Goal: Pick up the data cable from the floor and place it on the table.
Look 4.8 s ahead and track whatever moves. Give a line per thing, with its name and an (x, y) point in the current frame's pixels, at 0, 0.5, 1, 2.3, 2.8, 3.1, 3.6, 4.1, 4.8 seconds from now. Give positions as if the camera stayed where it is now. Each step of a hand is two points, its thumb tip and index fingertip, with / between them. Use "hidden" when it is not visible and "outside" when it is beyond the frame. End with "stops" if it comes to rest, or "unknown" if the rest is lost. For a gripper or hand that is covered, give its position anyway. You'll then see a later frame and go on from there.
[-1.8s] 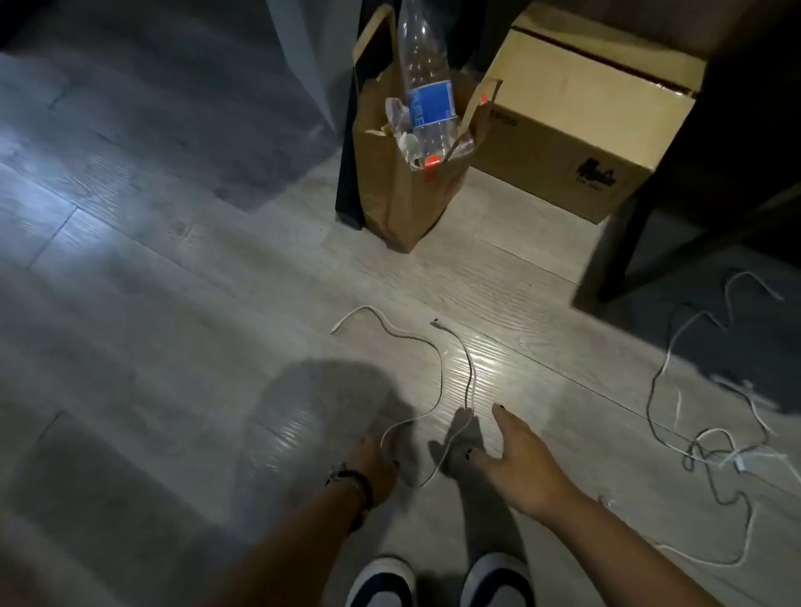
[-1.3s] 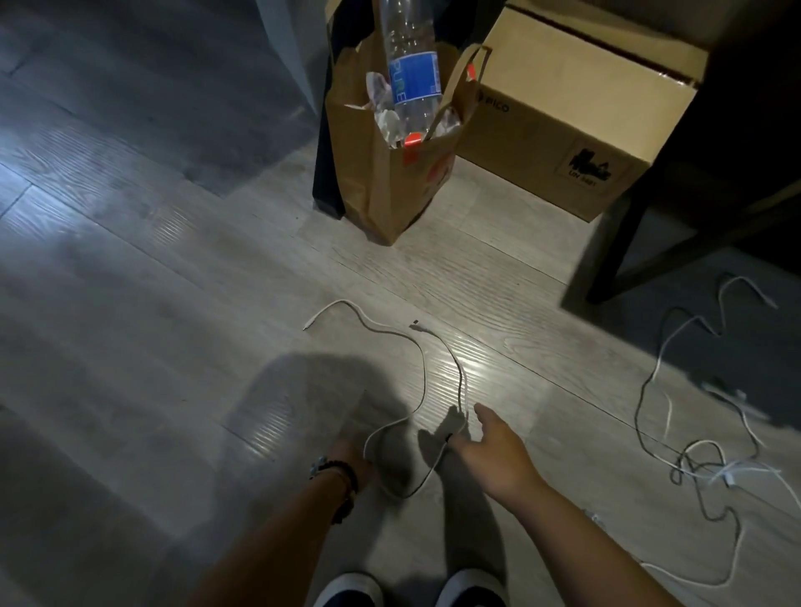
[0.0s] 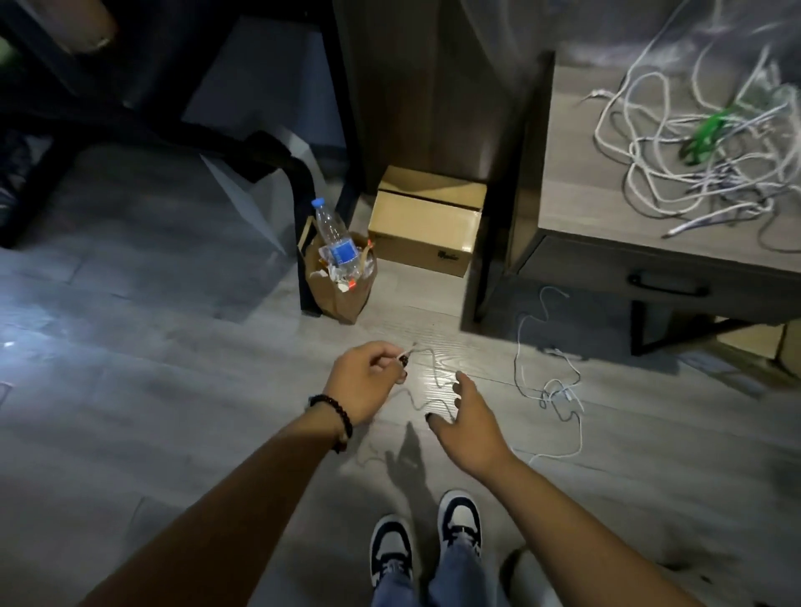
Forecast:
white data cable: (433, 373) (577, 270) hidden hidden hidden hidden outside (769, 51) hidden
left hand: (396, 362)/(405, 361) (567, 231)/(606, 226) unknown
right hand: (429, 417)/(456, 373) (579, 336)/(669, 247) unknown

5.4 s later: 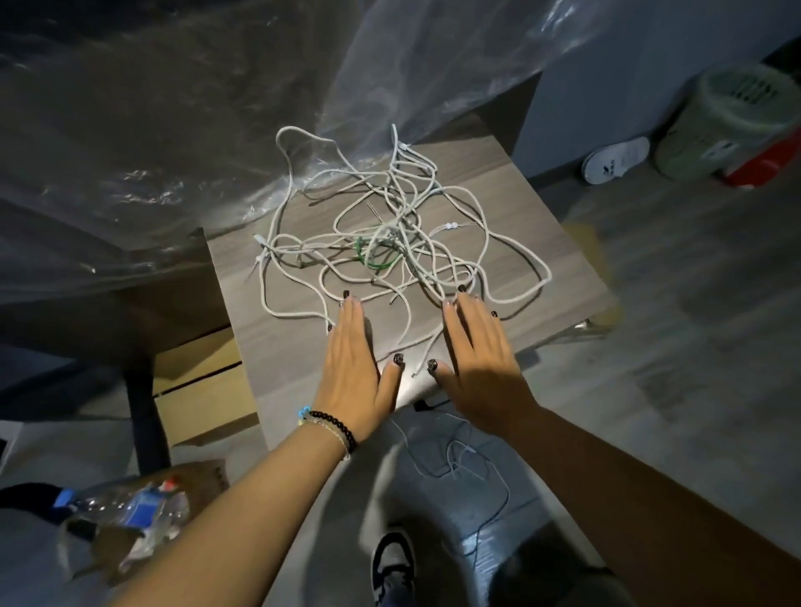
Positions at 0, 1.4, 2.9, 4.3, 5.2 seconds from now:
white data cable: (488, 482) (488, 482) (500, 516) hidden hidden
left hand: (397, 359)/(355, 300) (451, 491)/(432, 454) (486, 543)/(453, 483) outside unknown
right hand: (434, 358)/(452, 305) (484, 487)/(484, 478) (515, 499)/(516, 515) unknown

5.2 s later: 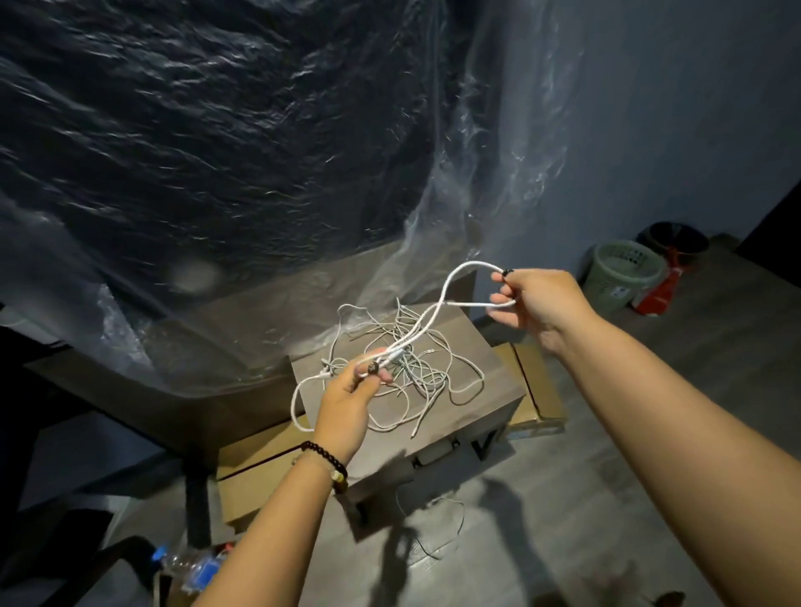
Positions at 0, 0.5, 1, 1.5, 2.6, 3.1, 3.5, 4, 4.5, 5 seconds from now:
white data cable: (432, 310) (422, 309) (476, 339) (459, 337) (384, 346) (404, 347) hidden hidden hidden hidden
left hand: (377, 376)/(391, 368) (368, 295)/(374, 303) (422, 302)/(433, 312) (423, 321)/(432, 323) (358, 351)/(359, 354) (387, 363)/(380, 357) (450, 437)/(445, 426) (453, 526)/(442, 514) (440, 573)/(436, 536) (432, 533)/(429, 533)
right hand: (502, 280)/(488, 278) (489, 359)/(476, 360) (514, 342)/(508, 336) (471, 297)/(476, 300) (404, 331)/(412, 336) (437, 344)/(437, 337) (489, 418)/(485, 405) (491, 501)/(491, 483) (471, 533)/(472, 516) (476, 526)/(477, 508)

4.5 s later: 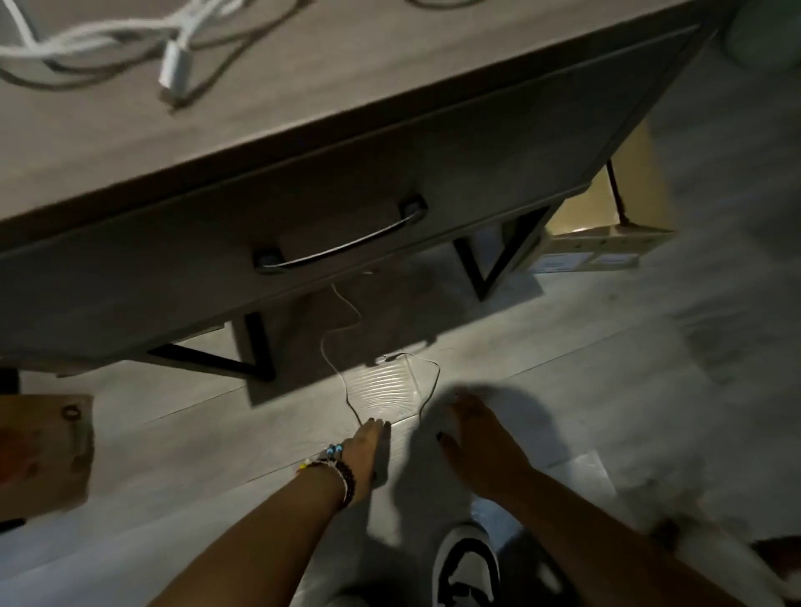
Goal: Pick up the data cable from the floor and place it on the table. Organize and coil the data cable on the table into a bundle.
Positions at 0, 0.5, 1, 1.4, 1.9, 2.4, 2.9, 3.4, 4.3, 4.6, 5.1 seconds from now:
white data cable: (357, 394) (371, 418) hidden hidden hidden hidden hidden hidden hidden outside outside
left hand: (373, 476)/(377, 414) (355, 420)/(353, 416) (270, 464)/(287, 475) unknown
right hand: (438, 426)/(446, 393) (450, 421)/(459, 382) (604, 499)/(552, 380) unknown

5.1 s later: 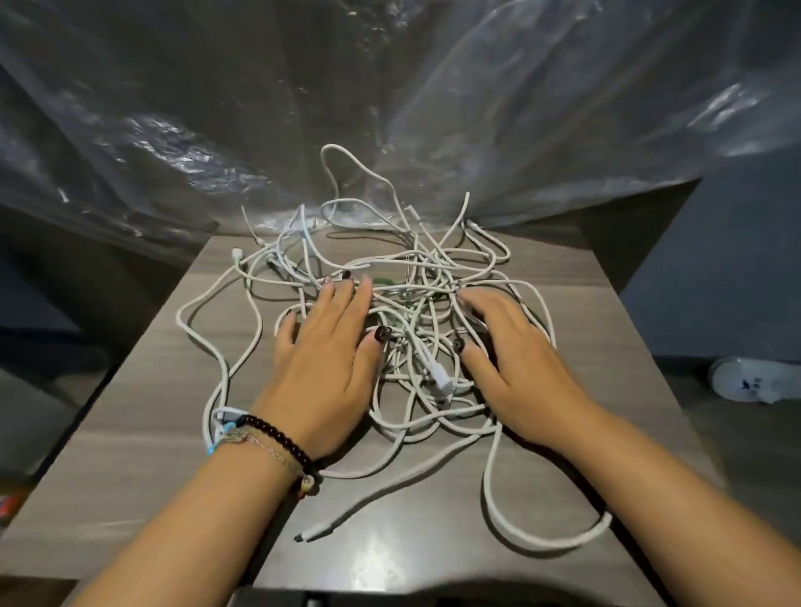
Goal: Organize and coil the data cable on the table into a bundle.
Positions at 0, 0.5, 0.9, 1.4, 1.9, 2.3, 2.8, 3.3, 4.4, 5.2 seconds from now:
white data cable: hidden hidden hidden hidden (403, 509) (418, 457) outside hidden outside (311, 484)
left hand: (371, 335)/(368, 273) (385, 372)/(371, 293) outside/(352, 522) outside (372, 559)/(346, 458) (388, 471)/(392, 463) outside unknown
right hand: (461, 341)/(455, 288) (463, 342)/(452, 288) (578, 588)/(541, 468) outside (491, 570)/(465, 506) (477, 434)/(441, 390) outside/(547, 523) outside (512, 547)/(523, 569) (386, 425)/(385, 403)

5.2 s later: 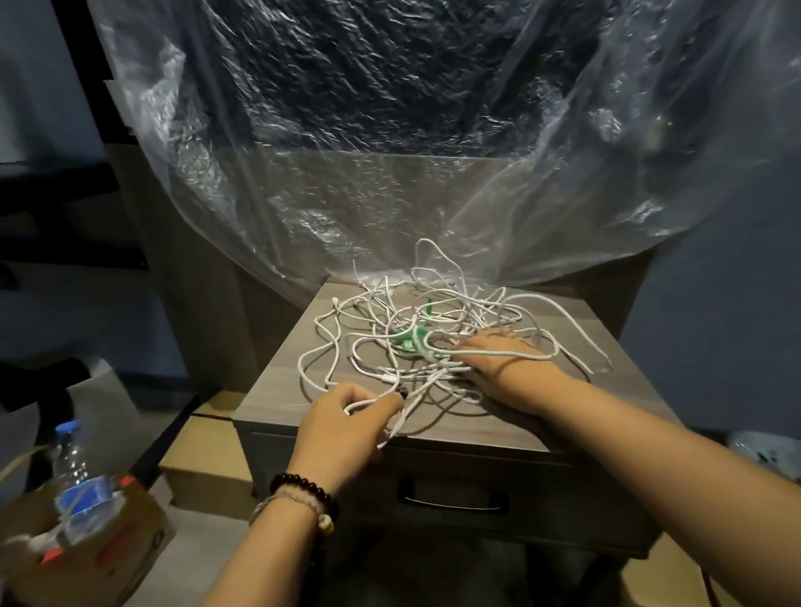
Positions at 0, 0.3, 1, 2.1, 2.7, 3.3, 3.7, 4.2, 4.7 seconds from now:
white data cable: (419, 382) (416, 383) (433, 372) (351, 331) (365, 332) (394, 327) (439, 351) (462, 417) (479, 412)
tangled pile of white cables: (425, 328) (424, 312) (421, 306) (412, 305) (412, 292) (428, 291) (440, 299) stops
left hand: (399, 393)/(386, 411) (407, 400)/(395, 413) (419, 397)/(429, 407) (332, 344)/(343, 356) (350, 346)/(359, 362) (395, 340)/(412, 345) (412, 350)/(442, 350) (430, 425)/(471, 436) (432, 454)/(466, 463)
right hand: (456, 368)/(453, 363) (464, 295)/(453, 297) (472, 307)/(471, 296) (443, 326)/(438, 319) (437, 308)/(451, 305) (462, 311)/(450, 299) (479, 296)/(464, 301) (490, 428)/(484, 452) (520, 436)/(499, 442)

